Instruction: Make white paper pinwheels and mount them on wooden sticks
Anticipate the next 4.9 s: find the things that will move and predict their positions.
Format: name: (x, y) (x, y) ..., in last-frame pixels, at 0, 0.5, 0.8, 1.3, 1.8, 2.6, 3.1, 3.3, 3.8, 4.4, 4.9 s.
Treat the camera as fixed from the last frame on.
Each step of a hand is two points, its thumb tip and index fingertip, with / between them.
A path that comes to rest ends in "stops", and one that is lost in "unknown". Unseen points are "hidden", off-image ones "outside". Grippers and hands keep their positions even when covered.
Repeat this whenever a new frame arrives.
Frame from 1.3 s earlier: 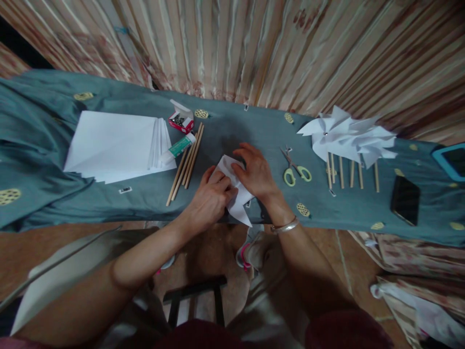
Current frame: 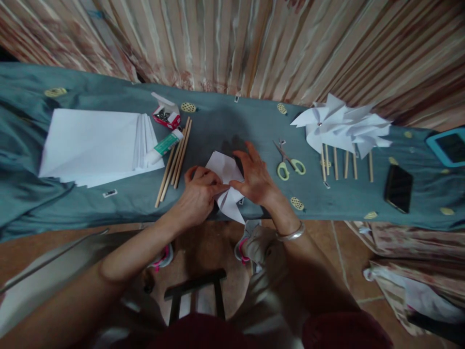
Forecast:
left hand: (215, 191)/(234, 191) (212, 165)/(211, 145) (209, 164)/(209, 141) (210, 162)/(211, 158) (215, 166)/(217, 164) (222, 184)/(222, 186) (223, 186)/(223, 187) (222, 184)/(225, 184) (218, 181)/(221, 183) (222, 184)/(223, 186) (224, 185)/(224, 187)

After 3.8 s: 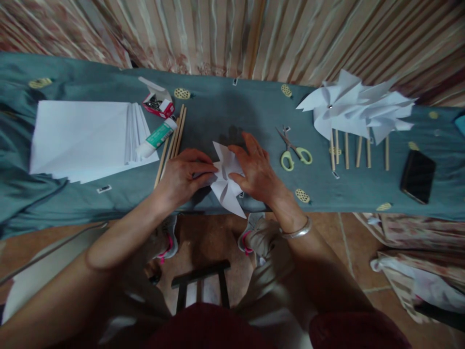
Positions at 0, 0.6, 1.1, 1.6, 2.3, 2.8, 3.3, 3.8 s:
left hand: (215, 173)/(219, 176) (221, 177)/(221, 179) (222, 177)/(222, 180) (224, 177)/(221, 180) (224, 181)/(224, 179) (227, 178)/(222, 176) (229, 177)/(219, 155) (226, 177)/(215, 136)
right hand: (231, 174)/(227, 149) (229, 173)/(229, 149) (228, 173)/(229, 149) (232, 175)/(230, 150) (231, 174)/(228, 150) (229, 174)/(228, 150) (230, 173)/(229, 136) (230, 165)/(232, 136)

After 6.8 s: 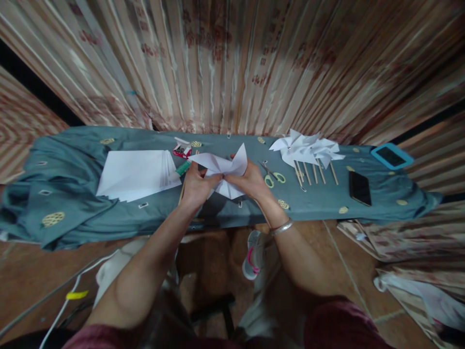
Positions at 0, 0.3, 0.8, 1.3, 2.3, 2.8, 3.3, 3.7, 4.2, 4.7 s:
white paper pinwheel: (223, 174) (225, 175) (219, 178) (211, 178) (215, 178) (179, 161) (132, 148) (109, 144) (99, 148) (99, 148)
left hand: (224, 176)/(212, 161) (226, 178)/(216, 163) (220, 183)/(217, 182) (210, 184)/(208, 185) (212, 182)/(211, 184) (180, 165)/(175, 162) (138, 152)/(130, 149) (115, 148)/(109, 148) (99, 151)/(96, 154) (98, 151)/(98, 154)
right hand: (223, 177)/(228, 160) (226, 177)/(227, 165) (218, 179)/(221, 174) (212, 182)/(214, 178) (213, 181)/(218, 173) (245, 164)/(246, 163) (219, 174)/(213, 174) (194, 164)/(189, 163) (181, 155)/(183, 158) (182, 154)/(183, 157)

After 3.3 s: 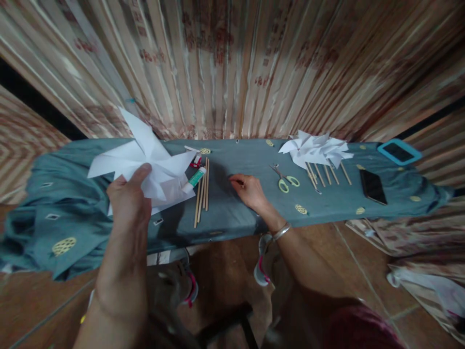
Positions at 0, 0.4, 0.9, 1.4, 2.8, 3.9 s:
white paper pinwheel: (147, 162) (124, 160) (113, 165) (113, 165) (115, 164) (118, 162)
left hand: (154, 166)/(145, 164) (131, 164)/(123, 164) (113, 168)/(109, 172) (113, 169)/(111, 171) (119, 168)/(116, 171) (121, 165)/(118, 170)
right hand: (234, 182)/(227, 181) (208, 173)/(201, 172) (192, 163)/(192, 166) (192, 163)/(192, 165) stops

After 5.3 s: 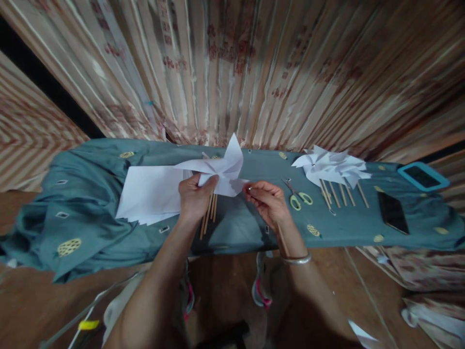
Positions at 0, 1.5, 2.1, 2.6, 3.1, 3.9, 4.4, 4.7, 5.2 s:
white paper pinwheel: (219, 173) (248, 173) (253, 179) (253, 179) (253, 180) (253, 181) (254, 184) stops
left hand: (218, 178)/(217, 180) (247, 178)/(245, 181) (254, 184)/(252, 184) (254, 185)/(252, 185) (256, 186)/(253, 186) (255, 187)/(250, 188) stops
right hand: (247, 192)/(251, 191) (259, 188)/(256, 190) (257, 187)/(256, 187) (257, 187)/(256, 188) (257, 188)/(256, 189) (256, 187)/(259, 182) (257, 189)/(266, 169) (256, 188)/(262, 174) (254, 188)/(259, 177)

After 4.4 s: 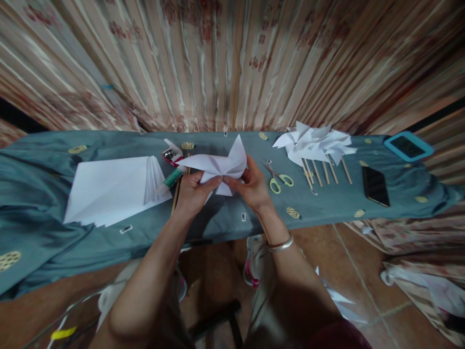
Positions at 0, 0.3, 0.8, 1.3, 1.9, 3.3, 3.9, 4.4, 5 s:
white paper pinwheel: (222, 172) (221, 172) (220, 173) (219, 174) (218, 176) (217, 177) (217, 180) (214, 182) (244, 176)
metal thumbtack: (222, 177) (222, 178) (221, 178) (219, 178) (218, 179) (218, 179) (217, 182) (215, 185) (244, 176)
left hand: (223, 179)/(220, 179) (221, 178)/(218, 179) (220, 177)/(217, 177) (219, 177)/(216, 176) (218, 178)/(215, 180) (218, 180)/(215, 180) (217, 184)/(214, 186) (215, 186)/(210, 190) (188, 188)/(193, 181)
right hand: (222, 178)/(236, 154) (220, 177)/(231, 160) (220, 177)/(228, 164) (218, 178)/(227, 166) (217, 178)/(222, 169) (218, 179)/(224, 168) (216, 181)/(222, 172) (212, 186)/(218, 176) (242, 179)/(247, 171)

